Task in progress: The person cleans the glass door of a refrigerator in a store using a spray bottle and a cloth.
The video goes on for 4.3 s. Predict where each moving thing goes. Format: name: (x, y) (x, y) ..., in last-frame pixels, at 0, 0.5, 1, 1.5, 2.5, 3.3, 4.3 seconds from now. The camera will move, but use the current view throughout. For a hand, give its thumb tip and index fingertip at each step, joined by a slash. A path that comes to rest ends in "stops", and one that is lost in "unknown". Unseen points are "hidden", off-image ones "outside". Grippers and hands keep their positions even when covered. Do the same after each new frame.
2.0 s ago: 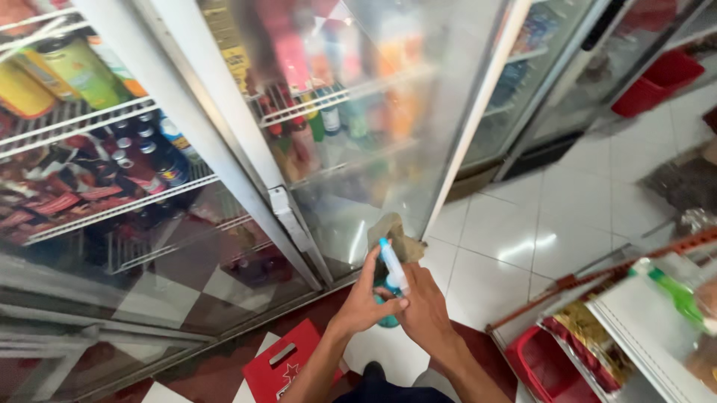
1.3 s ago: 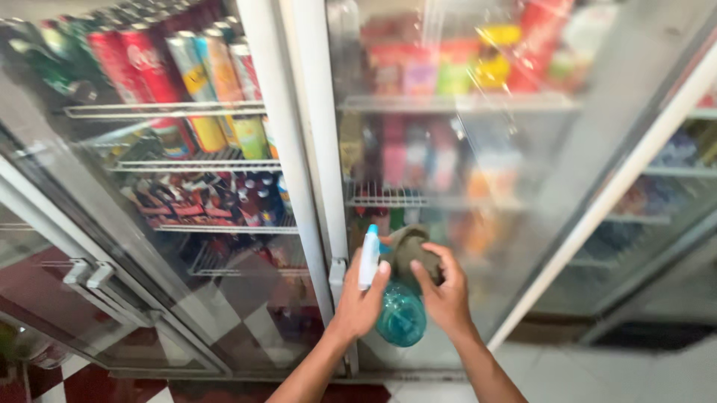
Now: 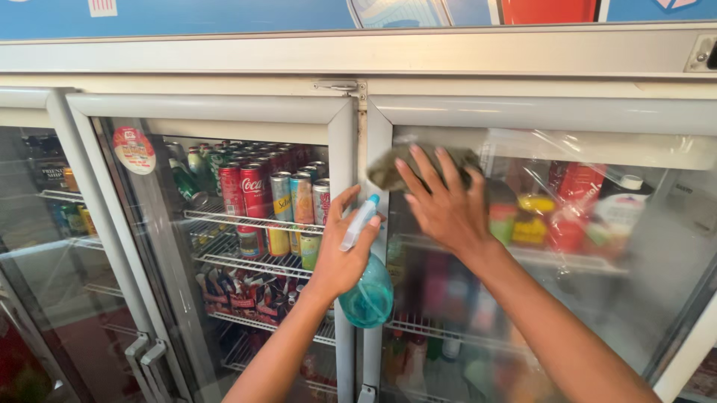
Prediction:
teal spray bottle: (364, 272) (406, 281) (464, 302) (596, 324) (385, 315) (351, 314) (407, 330)
olive green cloth: (420, 168) (444, 172) (517, 185) outside (459, 201) (422, 198) (465, 214)
left hand: (376, 222)/(380, 215) (417, 241)/(414, 231) (486, 267)/(485, 249) (637, 292)/(628, 270) (399, 280)/(396, 269) (366, 279)/(368, 268) (415, 297)/(421, 287)
right hand: (407, 197)/(400, 163) (423, 177)/(411, 148) (490, 197)/(487, 161) (714, 189)/outside (412, 207)/(429, 164) (379, 215)/(380, 171) (435, 215)/(457, 174)

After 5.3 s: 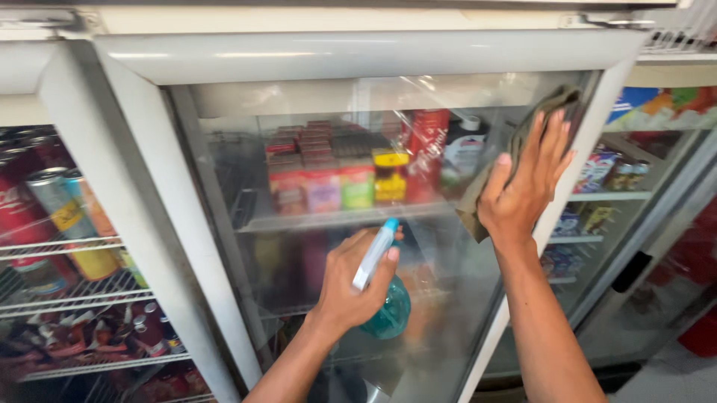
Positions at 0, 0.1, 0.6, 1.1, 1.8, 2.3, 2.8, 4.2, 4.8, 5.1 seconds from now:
teal spray bottle: (382, 288) (398, 285) (418, 271) (368, 287) (356, 293) (217, 336) (197, 350) (250, 344) (305, 340) (318, 336)
olive green cloth: (518, 162) (537, 184) (552, 182) (436, 209) (493, 198) (290, 161) (287, 150) (323, 234) (336, 197) (370, 186)
left hand: (392, 253)/(396, 236) (413, 236)/(414, 230) (438, 210)/(427, 221) (370, 235)/(379, 231) (359, 245)/(368, 239) (217, 294)/(221, 280) (214, 303)/(211, 292) (258, 308)/(255, 292) (317, 306)/(314, 296) (324, 307)/(322, 300)
right hand: (501, 158)/(539, 117) (527, 173)/(556, 135) (563, 178)/(570, 153) (400, 215)/(425, 177) (474, 186)/(516, 151) (230, 179)/(228, 121) (239, 180)/(235, 122) (287, 252)/(284, 209) (293, 229)/(308, 174) (331, 209)/(338, 162)

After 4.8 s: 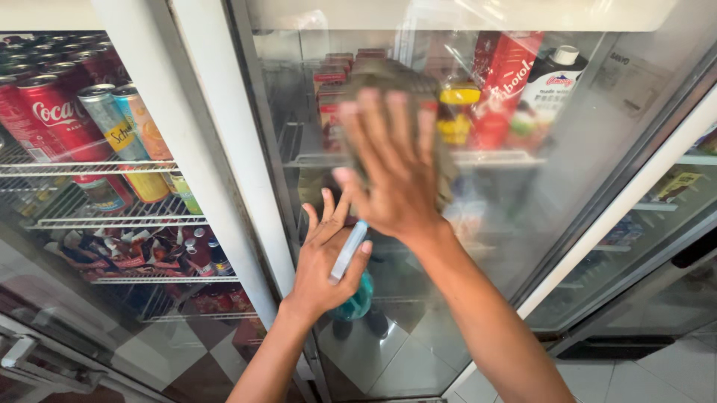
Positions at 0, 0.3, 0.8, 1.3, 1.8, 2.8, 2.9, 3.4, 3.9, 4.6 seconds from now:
teal spray bottle: (351, 278) (364, 275) (418, 273) (443, 279) (428, 280) (246, 319) (248, 321) (258, 317) (267, 317) (282, 313)
olive green cloth: (398, 132) (439, 121) (496, 192) (567, 189) (586, 161) (301, 218) (300, 205) (296, 206) (289, 164) (312, 172)
left hand: (366, 246)/(362, 236) (373, 248)/(370, 241) (436, 251)/(437, 235) (464, 256)/(459, 239) (453, 256)/(450, 243) (250, 286)/(255, 278) (248, 285)/(254, 281) (259, 284)/(264, 280) (266, 281)/(270, 281) (279, 279)/(290, 270)
right hand: (347, 163)/(370, 102) (390, 145)/(406, 89) (448, 193)/(488, 148) (525, 189)/(593, 155) (560, 142)/(618, 105) (261, 237)/(235, 207) (256, 222)/(239, 186) (251, 222)/(229, 188) (241, 190)/(233, 140) (270, 189)/(279, 141)

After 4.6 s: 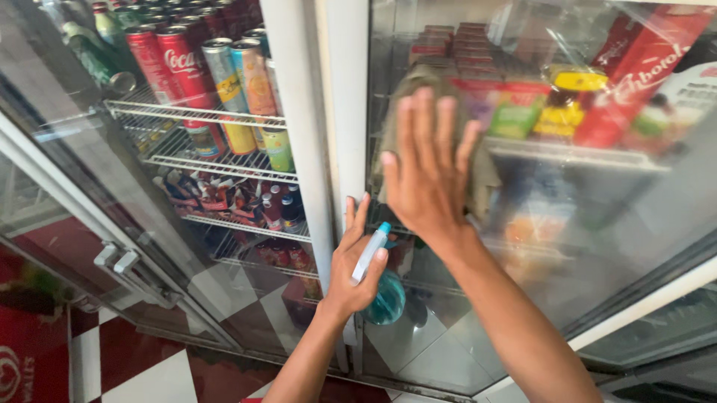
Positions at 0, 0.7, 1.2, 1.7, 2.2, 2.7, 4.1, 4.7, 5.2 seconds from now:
teal spray bottle: (379, 282) (444, 280) (486, 285) (534, 307) (565, 321) (581, 319) (509, 296) (446, 284) (385, 274)
olive green cloth: (437, 143) (680, 211) (618, 179) (605, 258) outside outside (611, 233) (564, 216) (446, 181)
left hand: (382, 249)/(389, 241) (454, 254)/(455, 241) (501, 266)/(499, 248) (547, 289)/(545, 271) (579, 305)/(578, 287) (602, 283)/(603, 282) (515, 273)/(516, 258) (450, 268)/(449, 244) (380, 259)/(385, 239)
right hand: (387, 155)/(410, 105) (661, 189)/outside (540, 180)/(563, 136) (560, 252)/(618, 227) (685, 199)/outside outside (544, 225)/(567, 191) (518, 204)/(570, 175) (393, 189)/(397, 156)

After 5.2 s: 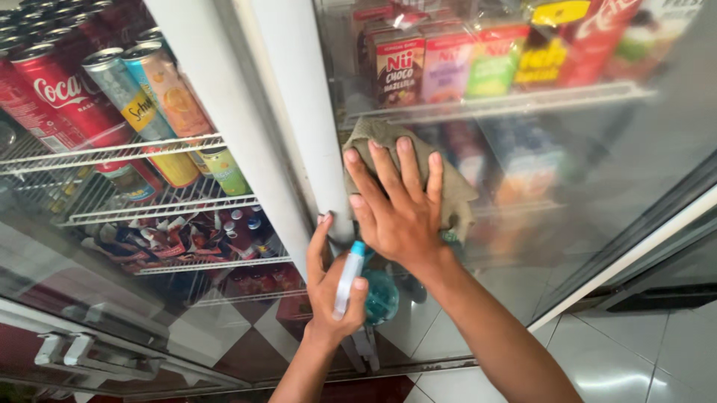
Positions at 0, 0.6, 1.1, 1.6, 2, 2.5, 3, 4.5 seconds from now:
teal spray bottle: (367, 289) (388, 297) (426, 304) (500, 306) (545, 302) (521, 292) (393, 299) (349, 351)
olive green cloth: (412, 174) (470, 212) (494, 210) (579, 227) (708, 174) (631, 203) (436, 185) (404, 259)
left hand: (358, 276)/(359, 248) (397, 278)/(392, 254) (435, 285)/(430, 264) (515, 290)/(508, 275) (563, 288)/(554, 269) (527, 278)/(519, 257) (389, 281)/(379, 258) (344, 337)/(351, 306)
right hand: (356, 194)/(352, 156) (434, 213)/(450, 178) (446, 217)/(442, 191) (557, 230)/(604, 205) (627, 181)/(676, 137) (590, 205)/(644, 170) (374, 213)/(372, 167) (359, 272)/(349, 248)

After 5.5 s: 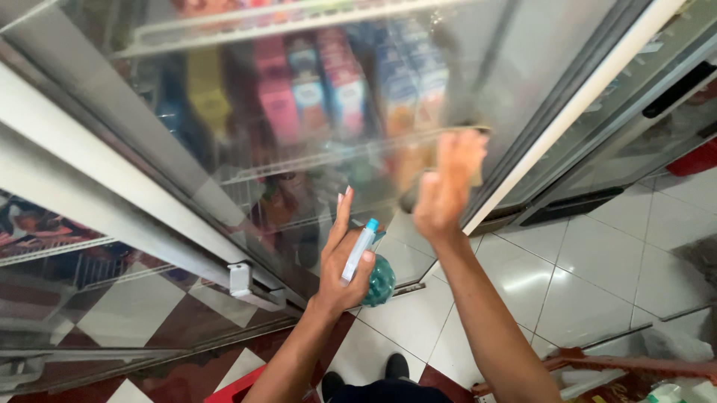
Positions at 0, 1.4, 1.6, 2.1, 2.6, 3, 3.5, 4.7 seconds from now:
teal spray bottle: (370, 268) (379, 260) (375, 262) (364, 268) (262, 299) (245, 313) (212, 325) (235, 333)
olive green cloth: (450, 166) (436, 167) (418, 187) (470, 174) (288, 174) (313, 229) (277, 192) (325, 244)
left hand: (371, 249)/(376, 228) (384, 232)/(378, 228) (380, 239)/(375, 227) (370, 248)/(362, 234) (247, 277)/(244, 262) (234, 284)/(238, 275) (213, 290)/(218, 296) (242, 308)/(242, 302)
right hand: (433, 173)/(449, 138) (401, 179)/(418, 141) (376, 201)/(373, 178) (435, 177)/(477, 149) (234, 210)/(229, 166) (282, 251)/(271, 233) (242, 208)/(264, 164) (292, 253)/(301, 233)

